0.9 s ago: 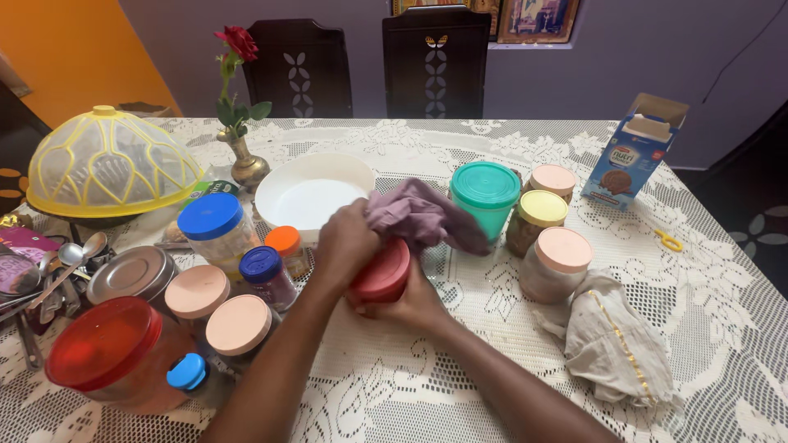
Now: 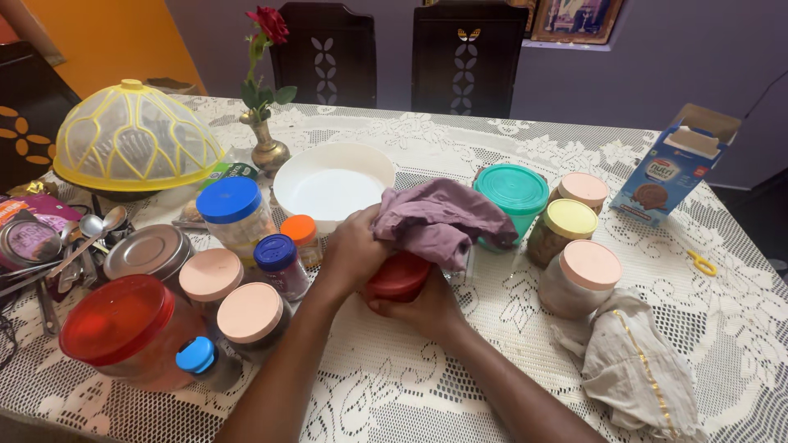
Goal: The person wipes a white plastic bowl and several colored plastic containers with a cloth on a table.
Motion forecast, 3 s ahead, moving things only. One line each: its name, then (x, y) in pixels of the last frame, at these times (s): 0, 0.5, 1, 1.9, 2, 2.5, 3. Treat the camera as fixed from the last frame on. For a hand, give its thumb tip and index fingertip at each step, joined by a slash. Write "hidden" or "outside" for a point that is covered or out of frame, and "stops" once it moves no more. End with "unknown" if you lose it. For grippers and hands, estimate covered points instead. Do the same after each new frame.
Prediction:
small red plastic container with pinkish-red lid: (399, 278) (408, 274) (417, 270) (455, 235) (458, 226) (411, 239) (408, 236)
purple cloth: (441, 219) (461, 279) (417, 207) (438, 320) (446, 317) (459, 304) (456, 314)
left hand: (403, 229)/(391, 210) (440, 293)/(445, 263) (369, 215)/(382, 211) (421, 297)/(416, 280) (414, 267)/(402, 242) (435, 242)/(381, 211) (439, 254)/(368, 210)
right hand: (372, 305)/(410, 248) (427, 293)/(425, 264) (393, 302)/(427, 242) (426, 267)/(480, 224) (436, 252)/(485, 215) (431, 318)/(455, 263) (454, 294)/(454, 257)

